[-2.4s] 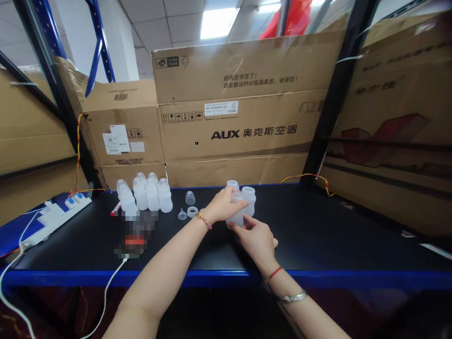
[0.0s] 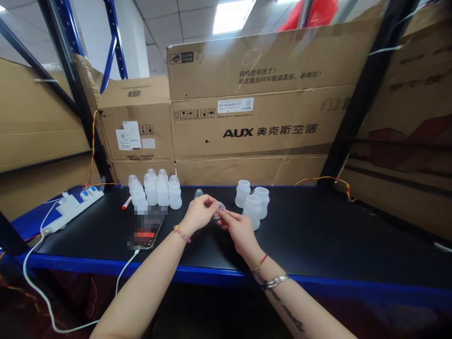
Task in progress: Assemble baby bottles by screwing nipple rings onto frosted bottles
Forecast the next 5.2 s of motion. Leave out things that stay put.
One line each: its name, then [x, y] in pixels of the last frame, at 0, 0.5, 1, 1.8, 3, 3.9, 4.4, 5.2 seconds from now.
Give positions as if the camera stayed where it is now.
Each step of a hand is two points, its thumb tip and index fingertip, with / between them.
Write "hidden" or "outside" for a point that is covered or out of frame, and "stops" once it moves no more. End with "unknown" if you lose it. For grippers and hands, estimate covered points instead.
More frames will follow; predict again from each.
clear silicone nipple: [218, 206] [217, 209] [218, 209] [217, 211] [219, 205] [205, 199] [193, 196] [191, 213]
left hand: [219, 205]/[219, 206] [220, 210]/[217, 209] [219, 211]/[217, 212] [217, 218]/[217, 208] [225, 202]/[220, 205] [202, 190]/[203, 194] [194, 185]/[195, 191] [199, 214]/[196, 212]
right hand: [217, 210]/[214, 211] [219, 211]/[218, 220] [220, 209]/[220, 222] [218, 213]/[220, 221] [223, 202]/[227, 215] [217, 207]/[220, 219] [223, 212]/[223, 222] [225, 212]/[225, 212]

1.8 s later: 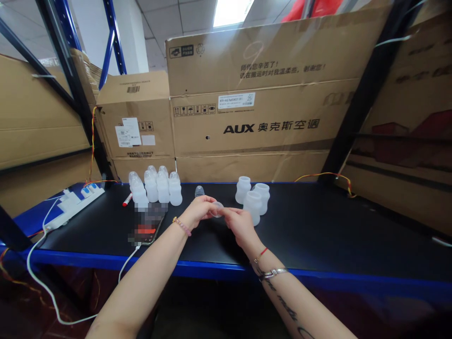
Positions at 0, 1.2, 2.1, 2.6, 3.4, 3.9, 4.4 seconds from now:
clear silicone nipple: [218, 206] [220, 201] [205, 195] [193, 192] [192, 208] hidden hidden
left hand: [218, 213]/[217, 204] [226, 198]/[221, 201] [202, 186]/[203, 190] [195, 181]/[196, 187] [200, 210]/[197, 208] [191, 215]/[191, 213] [193, 206]/[189, 196]
right hand: [218, 209]/[221, 217] [223, 197]/[228, 211] [217, 203]/[221, 215] [224, 207]/[223, 218] [226, 208]/[225, 208] [225, 210]/[221, 211] [224, 210]/[221, 210]

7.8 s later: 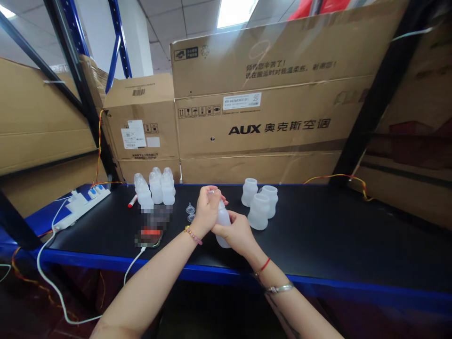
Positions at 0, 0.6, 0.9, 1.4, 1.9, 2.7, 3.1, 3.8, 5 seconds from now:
frosted baby bottle: [223, 226] [224, 224] [226, 222] [228, 221] [232, 220] stops
clear dome cap: [215, 196] [214, 193] [191, 177] [193, 190] [190, 192] [186, 197] stops
translucent screw ring: [220, 206] [220, 205] [221, 205] [224, 205] [230, 203] stops
clear silicone nipple: hidden hidden [218, 196] [221, 196] [229, 194] [230, 193] stops
clear dome cap: [204, 194] [204, 194] [204, 194] [204, 194] [203, 191] [195, 193] stops
translucent screw ring: [206, 207] [206, 207] [206, 207] [206, 207] [206, 207] [212, 205] [215, 204] hidden [218, 203]
left hand: [221, 188]/[216, 189] [221, 185]/[218, 189] [188, 169]/[187, 172] [195, 196]/[195, 186] [206, 195]/[206, 188] [210, 211]/[216, 199] [217, 211]/[221, 191] [228, 222]/[227, 202] [197, 217]/[196, 205]
right hand: [212, 226]/[216, 222] [214, 227]/[215, 222] [219, 225]/[220, 218] [221, 223]/[222, 213] [224, 218]/[224, 211] stops

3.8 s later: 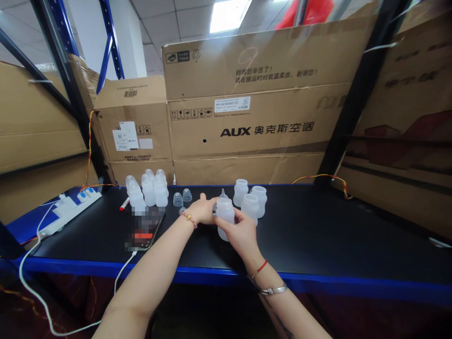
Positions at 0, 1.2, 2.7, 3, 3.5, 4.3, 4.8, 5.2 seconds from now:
translucent screw ring: [224, 203] [224, 202] [217, 205] [217, 204] [215, 207] [217, 207] stops
clear silicone nipple: [223, 194] [223, 193] [215, 196] [215, 196] [212, 200] [215, 199] [218, 201] [220, 203]
left hand: [220, 223]/[219, 203] [189, 218]/[189, 207] [227, 203]/[226, 200] [228, 203]/[221, 201] [222, 204]/[227, 196] [233, 211]/[227, 199] [230, 212]/[228, 196] [238, 206]/[229, 203]
right hand: [217, 219]/[218, 213] [218, 218]/[219, 213] [212, 220]/[214, 219] [208, 221]/[212, 217] [213, 222]/[215, 218] [208, 220]/[213, 221] stops

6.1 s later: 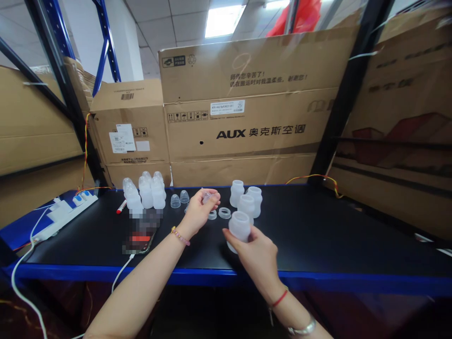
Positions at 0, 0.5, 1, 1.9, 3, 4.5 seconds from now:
frosted baby bottle: [239, 232] [280, 223] [273, 219] stops
translucent screw ring: [209, 199] [210, 199] [207, 198] [215, 210] [211, 218] [205, 222]
clear silicone nipple: [207, 197] [208, 196] [205, 195] hidden [210, 217] [205, 220]
left hand: [220, 194]/[217, 194] [220, 194]/[217, 194] [218, 192]/[214, 194] [225, 211]/[220, 208] [216, 217]/[215, 219] [211, 219]/[215, 219]
right hand: [227, 229]/[233, 228] [263, 226]/[277, 229] [266, 227]/[287, 227] [218, 209]/[219, 215] [209, 209]/[215, 217] [205, 211]/[215, 222]

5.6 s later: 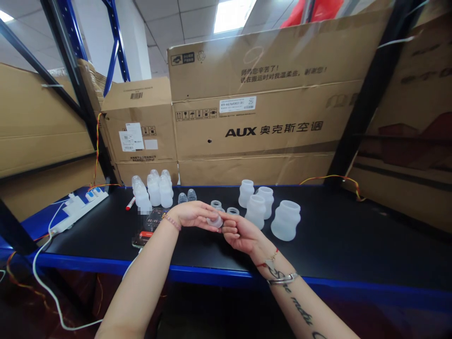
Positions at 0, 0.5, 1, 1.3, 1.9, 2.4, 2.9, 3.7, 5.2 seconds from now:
translucent screw ring: [215, 220] [220, 213] [221, 210] [222, 213] [222, 215] [224, 214] [219, 213] [225, 221] hidden
clear silicone nipple: [214, 218] [220, 211] [211, 207] [195, 198] hidden hidden hidden [188, 214] hidden
capped frosted baby bottle: [166, 190] [166, 190] [166, 190] [166, 190] [166, 190] [166, 190] [166, 190] [165, 189] [219, 221]
left hand: [220, 218]/[223, 217] [220, 228]/[226, 221] [206, 211]/[213, 206] [198, 200]/[196, 197] [191, 216]/[192, 209] [231, 225]/[233, 209] [224, 219]/[220, 212] [186, 185]/[182, 174] [224, 204]/[226, 200]

